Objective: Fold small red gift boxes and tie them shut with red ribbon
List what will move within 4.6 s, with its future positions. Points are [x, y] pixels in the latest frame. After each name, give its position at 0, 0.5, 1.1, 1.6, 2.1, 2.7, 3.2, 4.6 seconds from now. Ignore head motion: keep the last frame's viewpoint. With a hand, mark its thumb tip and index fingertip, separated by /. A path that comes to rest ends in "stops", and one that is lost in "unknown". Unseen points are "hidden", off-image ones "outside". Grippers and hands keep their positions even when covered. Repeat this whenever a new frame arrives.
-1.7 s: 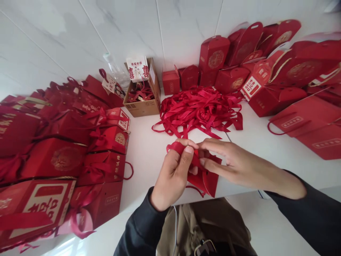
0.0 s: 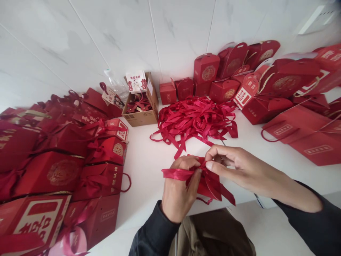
red satin ribbon: [200, 166] [204, 171] [206, 175] [205, 171] [202, 147] [210, 169] [213, 171] [204, 175]
left hand: [197, 169]/[202, 167] [192, 168]/[198, 168] [183, 182]/[183, 189] [168, 143]/[173, 136] [193, 122]/[200, 121] [202, 178]/[182, 144] [207, 185]/[194, 146] [174, 167]/[169, 162]
right hand: [203, 168]/[207, 170] [212, 169]/[216, 169] [233, 159]/[237, 163] [233, 145]/[224, 145] [216, 150]/[204, 126] [231, 161]/[226, 158] [239, 165]/[239, 182] [225, 166]/[225, 169]

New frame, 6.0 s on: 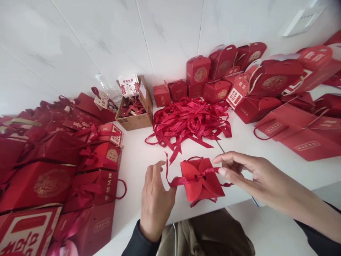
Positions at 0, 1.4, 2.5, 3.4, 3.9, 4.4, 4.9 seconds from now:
red satin ribbon: [199, 176] [199, 174] [203, 168] [205, 166] stops
left hand: [168, 177]/[168, 166] [179, 173]/[178, 168] [195, 166]/[193, 166] [197, 167]/[207, 167] [200, 162]/[208, 168] [203, 160]/[209, 161] [203, 159]/[209, 161]
right hand: [218, 168]/[214, 166] [215, 175]/[212, 176] [209, 168]/[211, 163] [219, 161]/[215, 162] [214, 167]/[218, 169] [209, 169]/[211, 170] [215, 167]/[220, 169]

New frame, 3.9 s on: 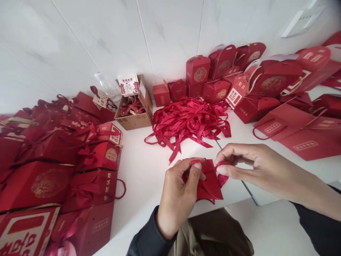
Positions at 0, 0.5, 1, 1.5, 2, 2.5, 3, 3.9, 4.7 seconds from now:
red satin ribbon: [207, 166] [206, 164] [207, 165] [205, 166] [204, 167] [206, 165] [205, 165] [205, 172] [205, 173]
left hand: [200, 162]/[208, 168] [203, 160]/[209, 160] [203, 158]/[209, 160] [204, 161]/[206, 168] [206, 160]/[213, 168] [213, 166]/[216, 184] [203, 160]/[208, 179] [206, 170]/[210, 167] [193, 177]/[207, 176]
right hand: [214, 167]/[218, 169] [209, 169]/[211, 170] [215, 167]/[220, 168] [206, 174]/[210, 171] [209, 173]/[205, 175] [207, 165]/[207, 164] [207, 161]/[211, 165] [214, 173]/[212, 171] [204, 165]/[197, 166]

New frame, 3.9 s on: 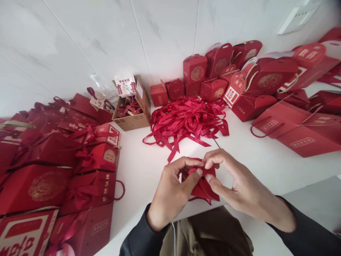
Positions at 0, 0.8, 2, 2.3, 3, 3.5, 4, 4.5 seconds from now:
small red gift box: [202, 182] [200, 179] [197, 179] stops
red satin ribbon: [202, 171] [202, 173] [197, 176] [196, 176] [198, 176] [197, 176] [201, 174] [196, 171]
left hand: [203, 169]/[207, 166] [191, 176]/[204, 176] [190, 185]/[195, 183] [186, 184]/[191, 189] [185, 187]/[191, 190] [181, 189]/[178, 175] [212, 210]/[212, 205] [187, 174]/[195, 161]
right hand: [211, 173]/[209, 170] [201, 164]/[195, 166] [203, 161]/[208, 166] [202, 159]/[201, 162] [204, 154]/[210, 165] [207, 152]/[206, 157] [210, 163]/[209, 168] [206, 162]/[199, 147]

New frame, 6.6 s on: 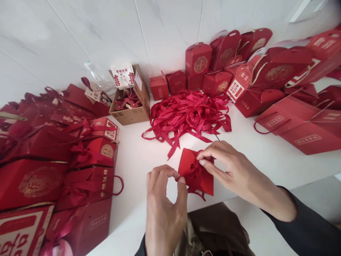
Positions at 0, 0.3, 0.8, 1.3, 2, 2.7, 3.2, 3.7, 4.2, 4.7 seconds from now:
red satin ribbon: [194, 171] [195, 170] [199, 162] [198, 162] [198, 165] [196, 163] [197, 166] [194, 165] [194, 167] [194, 168]
left hand: [176, 179]/[181, 182] [180, 177]/[185, 174] [185, 167]/[192, 167] [188, 170]/[195, 172] [188, 167]/[194, 166] [186, 168]/[191, 171] [185, 171]/[191, 174] [184, 175]/[190, 172] [180, 177]/[188, 180] [178, 179]/[186, 181]
right hand: [203, 159]/[199, 162] [208, 157]/[204, 159] [207, 155]/[204, 134] [210, 157]/[207, 157] [207, 159]/[204, 161] [206, 155]/[207, 159] [201, 149]/[201, 153] [204, 154]/[200, 129] [203, 146]/[199, 137] [205, 146]/[201, 142]

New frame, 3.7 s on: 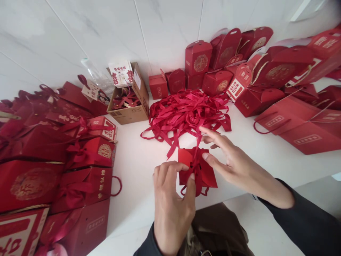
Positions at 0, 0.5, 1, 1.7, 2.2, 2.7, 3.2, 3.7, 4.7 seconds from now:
red satin ribbon: [194, 165] [194, 167] [194, 168] [195, 170] [197, 176] [198, 170] [198, 170] [199, 173] [201, 173]
left hand: [184, 176]/[189, 172] [179, 177]/[187, 180] [178, 180]/[185, 182] [194, 153]/[195, 152] [179, 143]/[179, 144] [192, 183]/[199, 184] [199, 192]/[208, 197] [210, 201]/[220, 206] [189, 173]/[194, 172]
right hand: [204, 154]/[200, 128] [203, 146]/[199, 137] [205, 146]/[202, 141] [206, 180]/[204, 187] [223, 206]/[225, 210] [197, 158]/[194, 160] [197, 154]/[196, 157] [197, 153]/[195, 157] [224, 190]/[225, 195]

